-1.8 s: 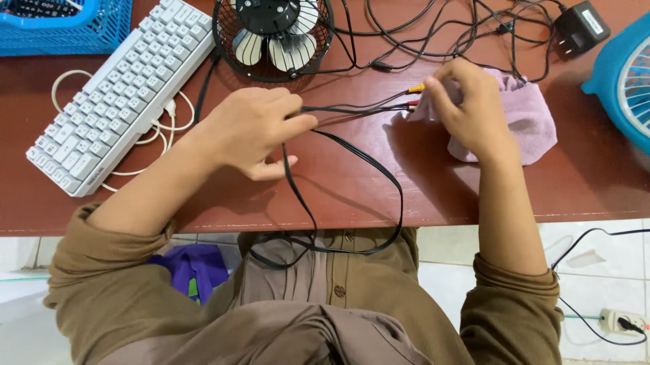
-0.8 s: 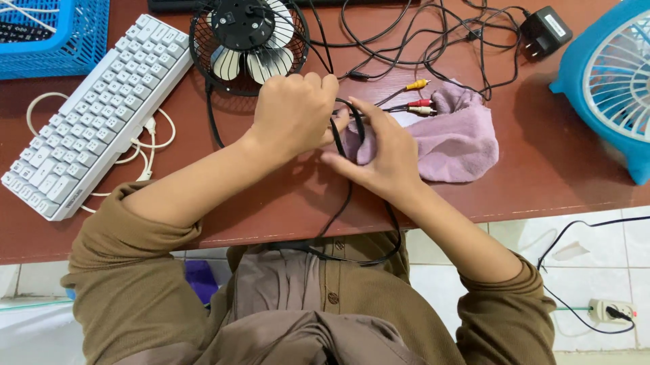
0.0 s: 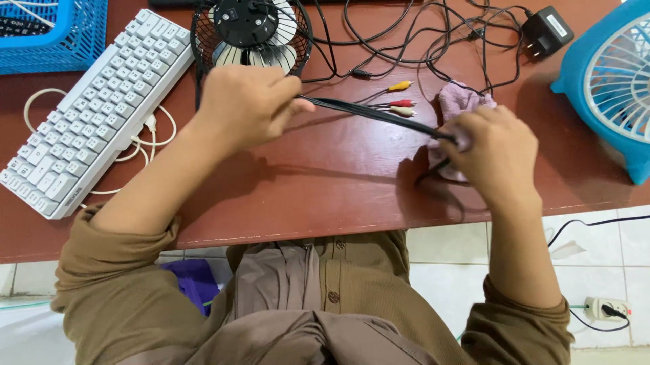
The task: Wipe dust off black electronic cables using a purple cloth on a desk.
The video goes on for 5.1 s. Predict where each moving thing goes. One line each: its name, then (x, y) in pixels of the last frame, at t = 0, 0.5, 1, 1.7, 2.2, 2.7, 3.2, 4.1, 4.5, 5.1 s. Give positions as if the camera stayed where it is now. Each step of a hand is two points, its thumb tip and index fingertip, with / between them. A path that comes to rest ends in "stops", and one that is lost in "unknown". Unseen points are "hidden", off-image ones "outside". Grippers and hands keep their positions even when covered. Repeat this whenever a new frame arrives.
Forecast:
purple cloth: (462, 122) (465, 123) (470, 139) (479, 154) (491, 157) (499, 163) (511, 173) (470, 160) (532, 153) (411, 167)
black RCA cable with colored plugs: (330, 104) (323, 105) (296, 114) (302, 145) (306, 167) (329, 178) (371, 159) (313, 154) (328, 159) (348, 175)
left hand: (318, 111)/(282, 105) (295, 99)/(264, 94) (243, 103)/(227, 103) (280, 150)/(274, 142) (291, 183)/(301, 144) (426, 198)/(436, 150) (369, 163)/(353, 162) (308, 161)/(302, 155) (323, 168)/(317, 162) (337, 182)/(344, 170)
right hand: (436, 146)/(447, 135) (443, 150)/(461, 139) (481, 147)/(474, 133) (479, 155)/(501, 147) (487, 186)/(495, 171) (517, 172)/(531, 165) (580, 170)/(582, 153) (460, 166)/(502, 125) (530, 173)/(556, 148) (423, 176)/(412, 154)

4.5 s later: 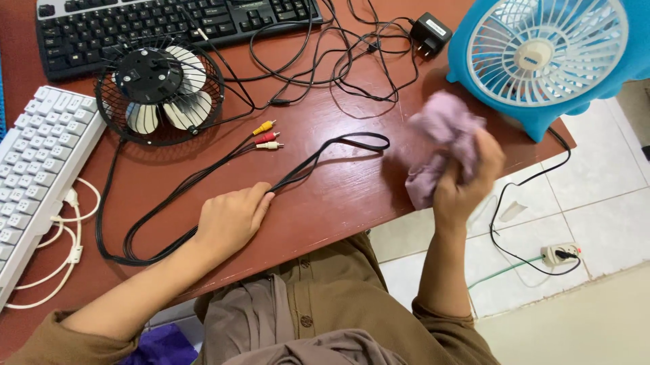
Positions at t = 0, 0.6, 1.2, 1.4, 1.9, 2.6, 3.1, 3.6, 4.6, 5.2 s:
purple cloth: (442, 142) (352, 177) (408, 170) (319, 195) (419, 165) (428, 157) (347, 184) (362, 176) (378, 188) (387, 162)
black RCA cable with colored plugs: (274, 188) (297, 197) (301, 194) (223, 219) (303, 195) (307, 192) (307, 193) (310, 195) (306, 191) (300, 198)
left hand: (271, 196)/(265, 192) (288, 206)/(292, 193) (293, 202)/(296, 191) (290, 208)/(286, 204) (295, 204)/(295, 195) (298, 202)/(298, 192) (297, 203)/(297, 193) (301, 204)/(295, 198) (300, 195)/(303, 178) (294, 195)/(302, 186)
right hand: (446, 159)/(456, 134) (364, 182)/(349, 165) (421, 178)/(422, 159) (328, 204)/(325, 178) (431, 157)/(435, 142) (443, 159)/(435, 141) (360, 185)/(351, 169) (379, 180)/(367, 169) (396, 190)/(388, 177) (399, 161)/(383, 144)

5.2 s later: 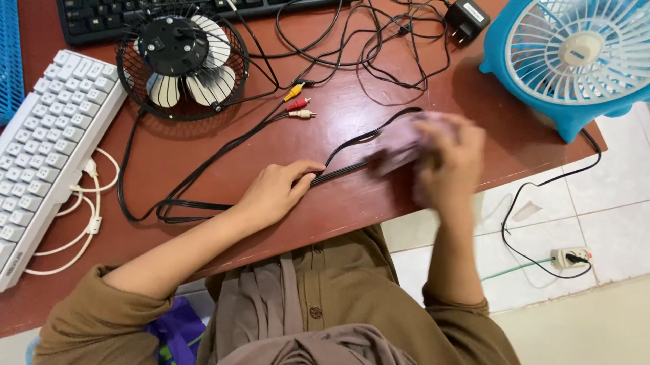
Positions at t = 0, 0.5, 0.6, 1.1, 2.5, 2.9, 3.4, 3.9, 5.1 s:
purple cloth: (411, 147) (412, 136) (435, 130) hidden (466, 205) (346, 182) (418, 157) (400, 154) (345, 179)
black RCA cable with colored plugs: (318, 179) (327, 183) (327, 184) (333, 186) (325, 183) (242, 202) (328, 188) (326, 187) (242, 201)
left hand: (312, 176)/(320, 167) (318, 185)/(327, 177) (318, 187)/(326, 177) (322, 196)/(328, 180) (319, 189)/(319, 183) (321, 193)/(316, 188) stops
right hand: (424, 147)/(410, 128) (432, 135)/(422, 117) (454, 141)/(455, 116) (397, 219)/(406, 209) (459, 208)/(476, 204) (350, 186)/(338, 166) (423, 162)/(420, 142) (403, 159)/(395, 142) (343, 191)/(339, 170)

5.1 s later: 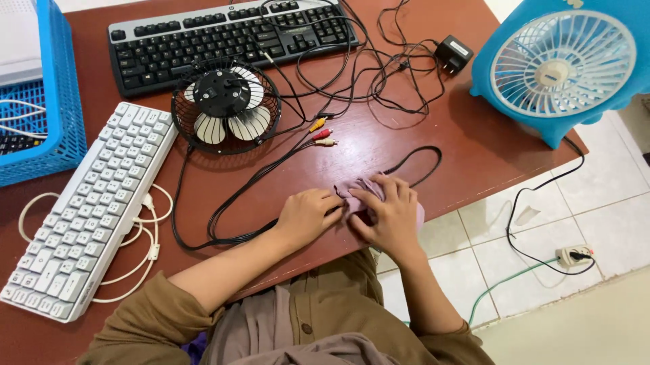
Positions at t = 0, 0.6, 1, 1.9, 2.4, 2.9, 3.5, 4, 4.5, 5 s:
purple cloth: (366, 197) (445, 152) (444, 151) (395, 170) (363, 196) (447, 149) (454, 149) (384, 189) (448, 169) (467, 147)
black RCA cable with colored plugs: (274, 223) (352, 203) (352, 203) (349, 202) (273, 220) (346, 203) (349, 205) (342, 207) (360, 201) (360, 201)
left hand: (343, 210)/(337, 206) (346, 210)/(340, 206) (347, 209)/(341, 205) (345, 208)/(337, 205) (342, 209)/(337, 203) (342, 209)/(336, 204) (343, 211)/(336, 209) (337, 213)/(352, 201) stops
right hand: (364, 208)/(360, 189) (439, 151)/(446, 148) (439, 149)/(447, 146) (395, 177)/(395, 160) (381, 199)/(374, 185) (445, 158)/(450, 145) (449, 157)/(456, 145) (387, 200)/(386, 181) (442, 180)/(446, 163) (459, 159)/(466, 146)

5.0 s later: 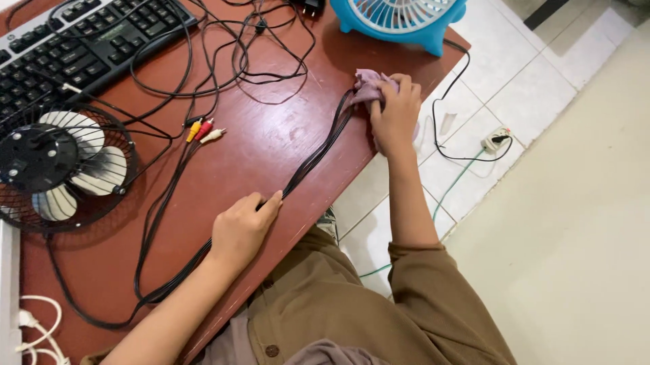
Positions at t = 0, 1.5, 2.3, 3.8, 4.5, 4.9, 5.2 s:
purple cloth: (373, 91) (365, 82) (385, 141) (331, 134) (364, 107) (372, 94) (321, 140)
black RCA cable with colored plugs: (284, 193) (289, 189) (276, 179) (277, 185) (232, 229) (230, 228) (248, 216)
left hand: (277, 206)/(279, 192) (285, 199)/(282, 193) (264, 196)/(268, 180) (265, 203)/(271, 190) (233, 242)/(215, 239) (230, 240)/(213, 248) (250, 228)/(233, 237)
right hand: (371, 106)/(371, 90) (367, 89)/(366, 73) (388, 145)/(382, 132) (339, 142)/(333, 127) (373, 110)/(370, 98) (378, 98)/(377, 85) (332, 148)/(322, 131)

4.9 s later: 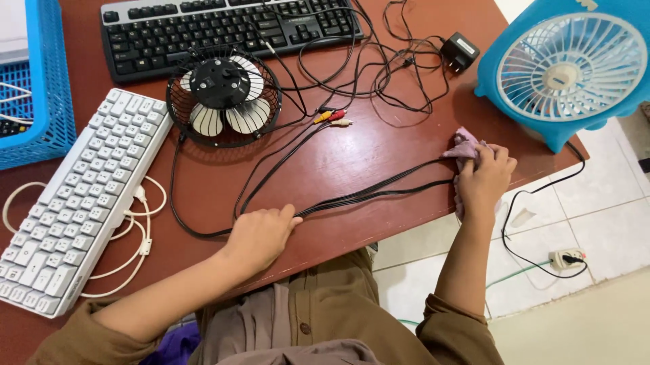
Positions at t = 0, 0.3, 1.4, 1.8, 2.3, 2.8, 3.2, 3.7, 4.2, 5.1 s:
purple cloth: (465, 154) (408, 174) (337, 212) (422, 157) (372, 186) (441, 144) (410, 155) (447, 136) (419, 151) (341, 203)
black RCA cable with colored plugs: (303, 212) (317, 209) (304, 205) (309, 205) (312, 205) (314, 207) (316, 209) (317, 209) (318, 210) (298, 214)
left hand: (299, 222)/(281, 222) (315, 220)/(297, 220) (305, 208)/(292, 218) (303, 204)/(290, 220) (308, 210)/(294, 218) (311, 216)/(294, 219) (313, 217)/(295, 219) (314, 218)/(298, 219) (315, 218)/(297, 220) (291, 226)/(280, 209)
right hand: (469, 160)/(474, 148) (415, 185)/(414, 167) (348, 218)/(337, 200) (426, 165)/(426, 153) (386, 191)/(373, 173) (444, 153)/(446, 140) (417, 167)/(408, 146) (454, 144)/(451, 133) (429, 166)/(430, 153) (344, 216)/(331, 196)

